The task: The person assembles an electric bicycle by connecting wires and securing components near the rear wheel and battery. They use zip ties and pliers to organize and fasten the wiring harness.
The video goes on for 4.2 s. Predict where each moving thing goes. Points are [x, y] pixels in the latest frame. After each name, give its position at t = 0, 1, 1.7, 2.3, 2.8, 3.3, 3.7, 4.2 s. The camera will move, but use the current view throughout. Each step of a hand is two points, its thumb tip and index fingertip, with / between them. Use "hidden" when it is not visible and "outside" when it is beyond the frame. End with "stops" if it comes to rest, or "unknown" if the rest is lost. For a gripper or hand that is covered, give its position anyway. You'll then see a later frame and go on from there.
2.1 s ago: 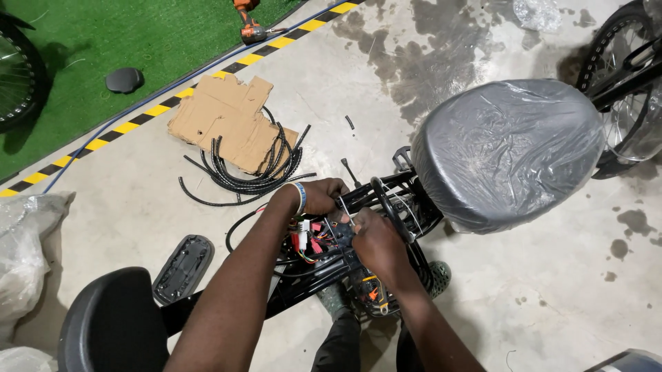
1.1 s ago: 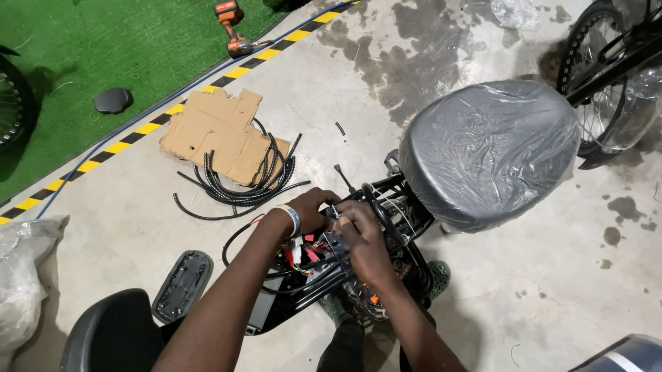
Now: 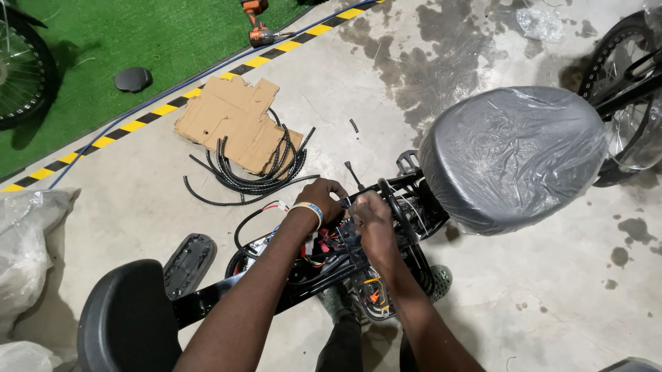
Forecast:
white zip tie: [348, 203] [360, 231] stops
white zip tie: hidden hidden hidden hidden hidden [375, 277] [404, 273] [393, 290]
left hand: [344, 213]/[343, 203] [347, 221]/[357, 206] [374, 279]/[374, 276] [386, 284]/[385, 278] [384, 288]/[383, 284] [387, 282]/[396, 287] [392, 276]/[396, 270] [395, 294]/[399, 283]
right hand: [356, 204]/[349, 207] [422, 254]/[419, 256] [385, 262]/[385, 261] [373, 251]/[374, 252] [385, 266]/[382, 269] [395, 301]/[395, 297] [433, 279]/[433, 274] [420, 291]/[421, 281]

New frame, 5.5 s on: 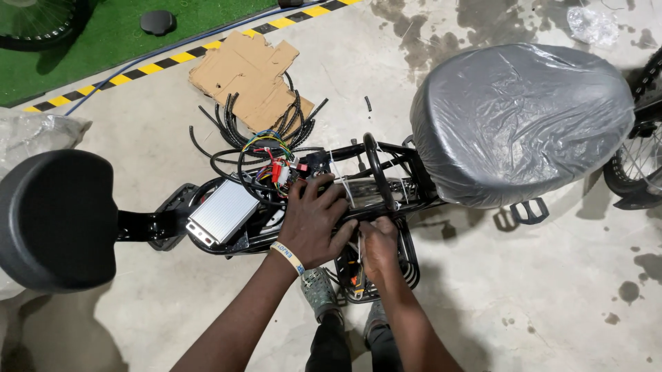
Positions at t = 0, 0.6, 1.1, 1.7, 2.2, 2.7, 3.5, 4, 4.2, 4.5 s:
white zip tie: [361, 244] [355, 248] [348, 231] [350, 234] [355, 228] [349, 224] stops
left hand: [355, 218]/[343, 212] [343, 210]/[352, 208] [341, 223]/[349, 218] [343, 232]/[350, 215] [330, 209]/[346, 203] [335, 188]/[335, 185] [330, 217]/[347, 208] stops
right hand: [359, 222]/[361, 208] [355, 231]/[352, 215] [348, 243]/[348, 238] [352, 249]/[349, 238] [366, 236]/[371, 229] [358, 226]/[363, 226] [340, 230]/[347, 225] [338, 230]/[344, 223] stops

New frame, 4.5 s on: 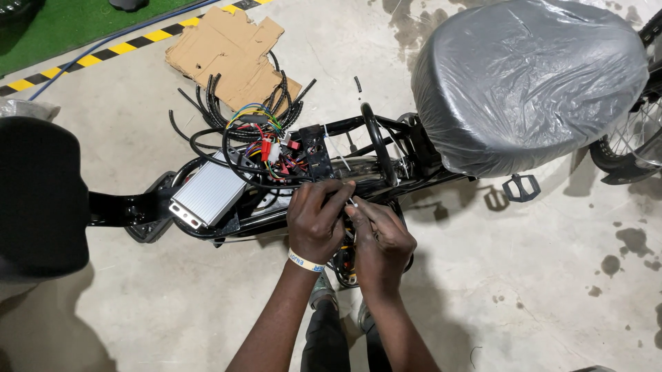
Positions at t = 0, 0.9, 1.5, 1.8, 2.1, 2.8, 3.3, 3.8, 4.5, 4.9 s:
white zip tie: [352, 203] [352, 202] [353, 204] [352, 207] [355, 206] [357, 210] [351, 218] [349, 226] [344, 213] [348, 220]
left hand: [337, 195]/[355, 182] [337, 195]/[356, 184] [337, 197]/[357, 187] [340, 198]/[358, 190] [340, 201]/[359, 195] [349, 208]/[363, 203] [342, 229]/[353, 218] [342, 209]/[348, 197] [343, 193]/[344, 185] [334, 191]/[343, 178]
right hand: [347, 207]/[354, 198] [348, 206]/[355, 196] [349, 211]/[357, 204] [347, 214]/[352, 208] [353, 213]/[361, 208] [361, 215]/[361, 215] [355, 236]/[353, 234] [355, 254]/[354, 250] [351, 223]/[342, 216] [357, 240]/[348, 239]

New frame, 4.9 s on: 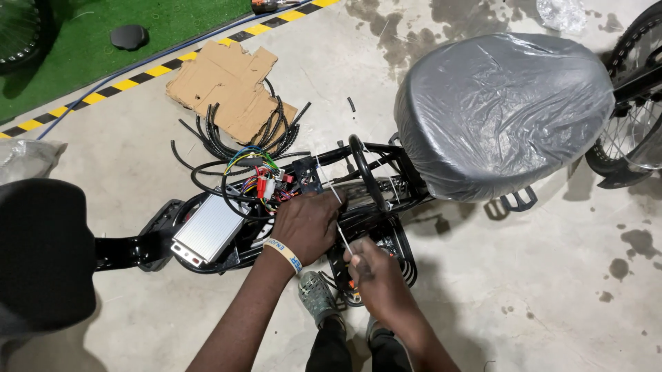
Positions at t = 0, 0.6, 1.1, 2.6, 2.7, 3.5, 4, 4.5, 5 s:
red and grey scissors: hidden hidden hidden hidden hidden [374, 245] [382, 298] [387, 305] [359, 285]
left hand: [327, 214]/[336, 201] [328, 226]/[330, 196] [328, 231]/[329, 193] [340, 261]/[339, 254] [342, 263]/[339, 253] [343, 268]/[339, 264] [362, 293]/[355, 296] [380, 302]/[381, 301] [362, 272]/[363, 273]
right hand: [353, 260]/[344, 259] [348, 261]/[346, 270] [339, 249]/[336, 251] [371, 253]/[371, 255] [366, 256]/[368, 256] [372, 259]/[373, 262] [389, 312]/[386, 311] [415, 325]/[407, 311] [373, 317]/[378, 293]

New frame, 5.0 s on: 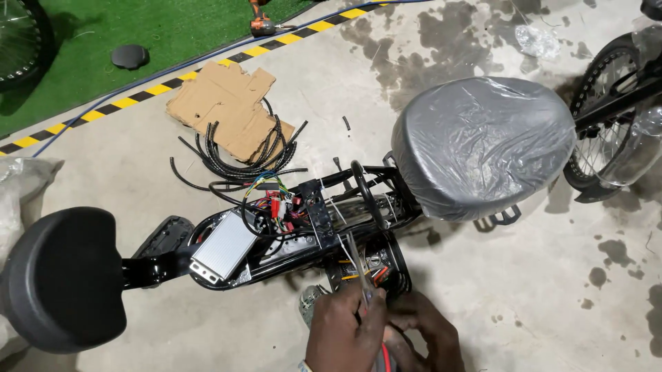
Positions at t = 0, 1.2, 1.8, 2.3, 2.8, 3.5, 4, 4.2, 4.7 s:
red and grey scissors: [372, 305] [296, 300] [295, 278] [292, 275] [291, 275] [394, 294] [400, 225] [400, 204] [399, 203]
left hand: [376, 293]/[376, 294] [305, 261]/[312, 252] [310, 239]/[318, 236] [310, 240]/[318, 236] [311, 241]/[317, 237] [330, 235]/[327, 228] [353, 199]/[358, 173] stops
right hand: [384, 334]/[388, 311] [272, 323]/[257, 331] [272, 296]/[261, 310] [265, 292]/[257, 304] [265, 293]/[250, 306] [378, 324]/[381, 325] [394, 246]/[415, 249] [411, 225]/[411, 215] [414, 229]/[414, 233]

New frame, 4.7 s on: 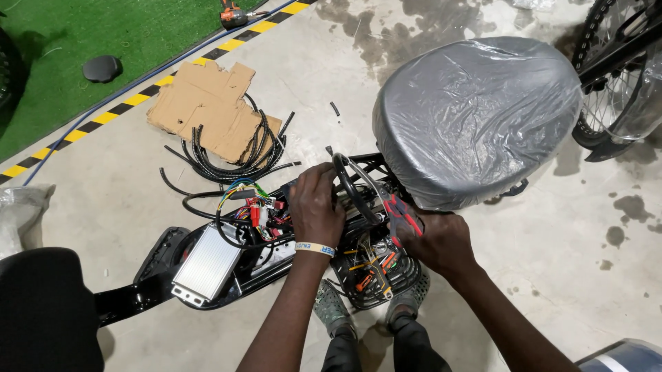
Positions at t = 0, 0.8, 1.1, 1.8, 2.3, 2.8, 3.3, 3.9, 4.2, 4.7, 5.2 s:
red and grey scissors: [388, 202] [389, 206] [390, 209] [391, 209] [389, 208] [394, 203] [392, 203] [394, 193] [410, 219] [370, 285] [349, 238]
left hand: [334, 202]/[336, 173] [333, 202]/[337, 176] [332, 202]/[337, 176] [334, 203]/[338, 176] [328, 191]/[339, 180] [328, 194]/[335, 184] [327, 194]/[335, 184] [325, 191]/[334, 184] [323, 193]/[332, 185] [304, 214]/[307, 191] [291, 244]/[290, 219]
right hand: [407, 227]/[408, 232] [397, 234]/[413, 235] [393, 235]/[415, 237] [395, 234]/[418, 240] [393, 233]/[410, 231] [401, 228]/[426, 231] [404, 223]/[411, 214] [410, 205]/[416, 197] [413, 247]/[423, 241] [382, 322]/[379, 294] [358, 270]/[371, 253]

